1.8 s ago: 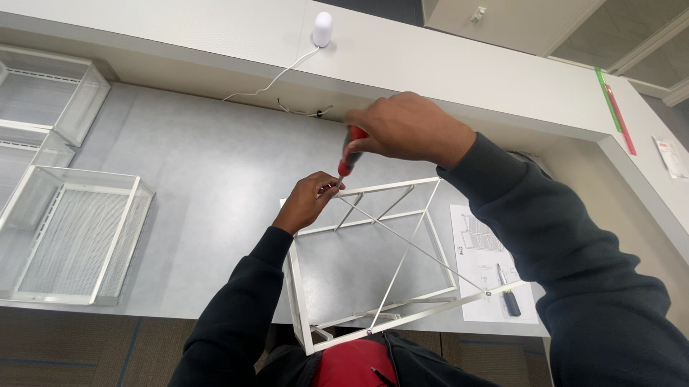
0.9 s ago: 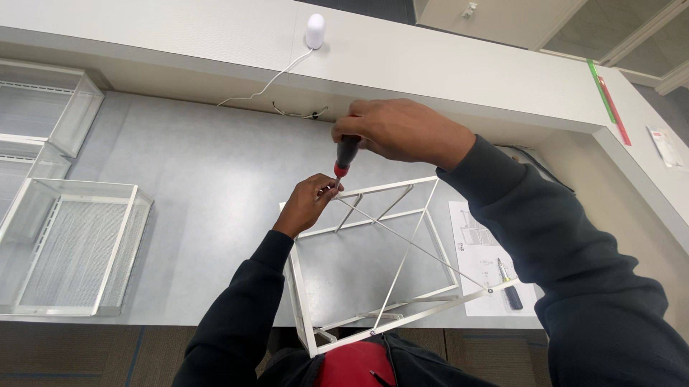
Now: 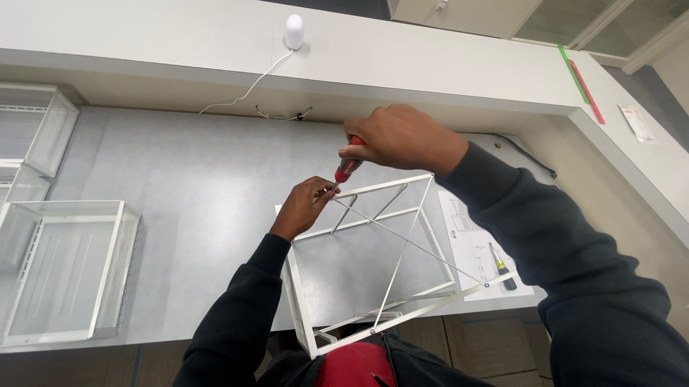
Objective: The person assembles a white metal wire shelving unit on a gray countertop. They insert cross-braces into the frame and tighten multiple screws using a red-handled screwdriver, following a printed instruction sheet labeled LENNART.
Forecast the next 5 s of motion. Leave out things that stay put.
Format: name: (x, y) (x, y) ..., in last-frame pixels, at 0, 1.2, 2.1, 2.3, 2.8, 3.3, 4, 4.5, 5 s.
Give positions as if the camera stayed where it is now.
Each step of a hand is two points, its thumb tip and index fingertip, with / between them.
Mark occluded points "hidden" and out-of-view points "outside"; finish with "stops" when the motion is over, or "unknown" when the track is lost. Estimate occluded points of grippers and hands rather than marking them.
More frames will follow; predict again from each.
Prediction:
red and black screwdriver: (348, 164) (358, 184) (407, 308) (413, 314) (408, 331) (408, 330) (403, 328) (399, 326) (394, 329)
left hand: (332, 193)/(336, 191) (332, 191)/(339, 186) (382, 330)/(381, 325) (386, 333)/(385, 328) (383, 333)/(383, 334) (378, 338)/(376, 328) (359, 339)/(358, 342) (374, 337)/(370, 330) (370, 342)/(361, 335)
right hand: (342, 154)/(353, 142) (350, 198)/(361, 165) (428, 311)/(382, 286) (433, 321)/(385, 290) (428, 335)/(372, 297) (398, 350)/(419, 306) (397, 361)/(419, 338) (420, 334)/(411, 337) (406, 359)/(420, 351)

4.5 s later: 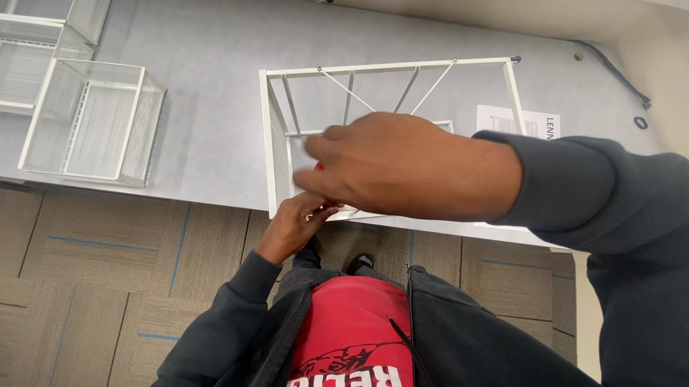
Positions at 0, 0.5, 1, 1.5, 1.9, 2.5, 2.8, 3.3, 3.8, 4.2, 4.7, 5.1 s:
red and black screwdriver: (321, 170) (316, 172) (311, 174) (320, 134) (317, 143) (313, 143) (318, 142) (308, 135) (301, 142) (508, 82) (547, 135) (543, 139)
left hand: (336, 211)/(336, 206) (333, 216)/(329, 210) (333, 209)/(331, 203) (327, 169)/(328, 166) (328, 169)/(325, 163) (326, 168)/(326, 165) (327, 169)/(326, 165) (328, 171)/(327, 165) (326, 172)/(321, 168) (326, 166)/(328, 162) (328, 157)/(332, 159) (339, 155)/(344, 155)
right hand: (344, 183)/(332, 183) (323, 203)/(335, 195) (342, 186)/(317, 191) (312, 127)/(327, 110) (298, 126)/(329, 115) (293, 127)/(326, 114) (308, 127)/(332, 115) (309, 147)/(318, 117) (316, 153)/(304, 135) (575, 52)/(551, 32) (573, 122)/(573, 101) (560, 129)/(561, 105)

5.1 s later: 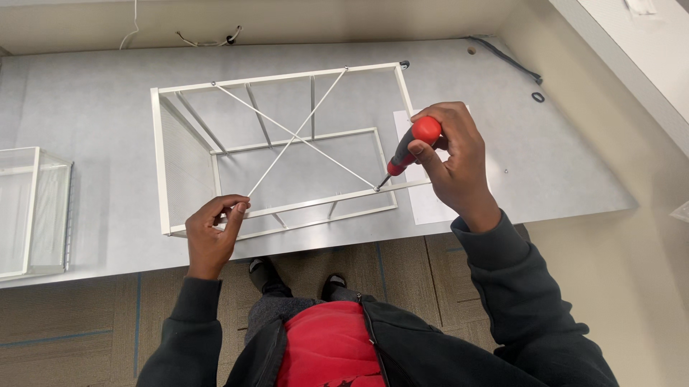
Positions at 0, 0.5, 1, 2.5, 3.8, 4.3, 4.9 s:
red and black screwdriver: (407, 152) (408, 153) (408, 152) (394, 155) (396, 158) (389, 151) (390, 155)
left hand: (242, 200)/(248, 199) (253, 200)/(258, 199) (256, 200)/(260, 200) (386, 184)/(387, 182) stops
right hand: (413, 142)/(416, 118) (415, 144)/(416, 118) (416, 142)/(415, 118) (402, 154)/(382, 136) (398, 149)/(408, 140) (406, 153)/(391, 134) (406, 147)/(391, 140)

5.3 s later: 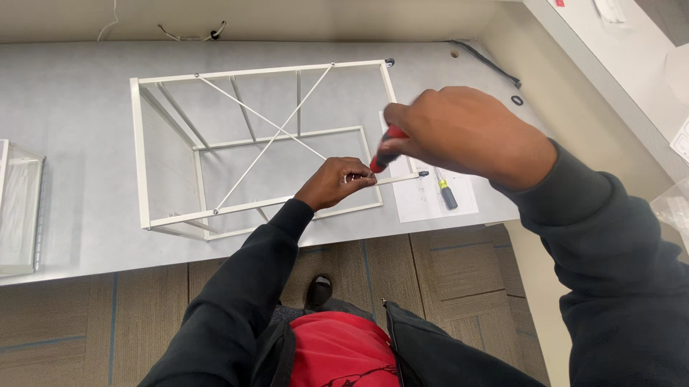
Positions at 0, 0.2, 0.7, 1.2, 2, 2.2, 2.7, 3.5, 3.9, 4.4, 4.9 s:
red and black screwdriver: (386, 152) (380, 149) (376, 150) (384, 152) (386, 145) (382, 151) (388, 145) (390, 170) (431, 71) (376, 2) (353, 2)
left hand: (372, 183)/(374, 181) (373, 181)/(373, 179) (371, 182)/(371, 181) (372, 182)/(373, 181) (374, 179)/(375, 177) (374, 183)/(373, 180) (372, 182)/(375, 176) (368, 180)/(366, 182) (365, 162)/(373, 151) (355, 153)/(357, 154) (342, 55)/(339, 46)
right hand: (390, 145)/(399, 132) (399, 143)/(378, 137) (377, 150)/(374, 134) (384, 155)/(383, 128) (368, 132)/(379, 126) (365, 139)/(375, 136) (376, 138)/(385, 133) (369, 165)/(369, 168) (405, 72)/(401, 83) (355, 3)/(356, 12) (334, 10)/(332, 22)

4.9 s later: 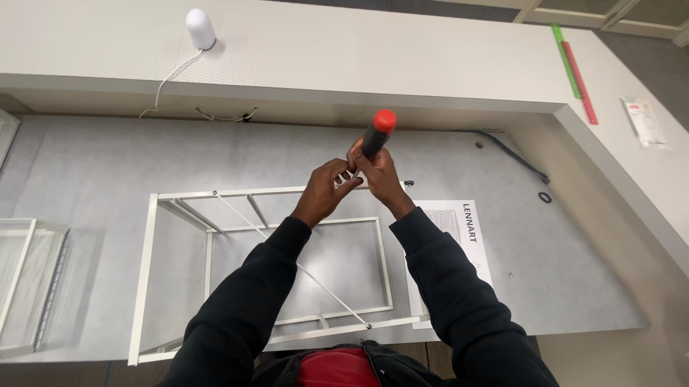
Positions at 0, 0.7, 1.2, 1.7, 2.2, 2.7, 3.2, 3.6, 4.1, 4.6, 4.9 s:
red and black screwdriver: (372, 141) (367, 154) (360, 146) (361, 152) (359, 153) (359, 152) (361, 153) (359, 147) (359, 150) (361, 154) (355, 156)
left hand: (359, 181)/(357, 171) (359, 180)/(360, 180) stops
right hand: (353, 148)/(351, 155) (355, 139)/(388, 127) (376, 135)/(349, 124) (360, 145)/(371, 126) (372, 150)/(360, 137) (373, 145)/(357, 134) (367, 147)/(365, 129) (377, 140)/(353, 122) (370, 146)/(357, 124) (363, 148)/(366, 125) (361, 153)/(354, 133)

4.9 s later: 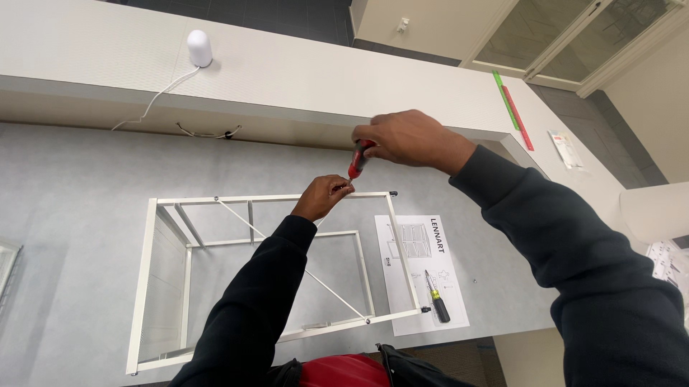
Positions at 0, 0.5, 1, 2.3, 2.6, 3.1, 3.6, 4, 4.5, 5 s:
red and black screwdriver: (358, 159) (359, 163) (354, 161) (452, 295) (442, 294) stops
white metal shelving frame: (271, 278) (271, 278) (271, 278) (271, 278) (271, 278) (271, 278) (271, 278) (280, 261) (290, 252) (294, 263)
left hand: (351, 188)/(353, 190) (350, 189)/(351, 190) (350, 191)/(348, 193) (352, 185)/(351, 191) (353, 184)/(352, 190) (344, 202)/(346, 199) (202, 277)/(205, 267) (132, 305)/(134, 279) (166, 340)/(174, 337) (163, 332)/(187, 339)
right hand: (367, 155)/(359, 140) (359, 150)/(375, 136) (351, 155)/(358, 139) (470, 316)/(463, 316) (457, 314)/(456, 312) (454, 289)/(459, 285) (401, 274)/(401, 262) (200, 369)/(205, 331) (177, 348)/(199, 343) (179, 339)/(209, 322)

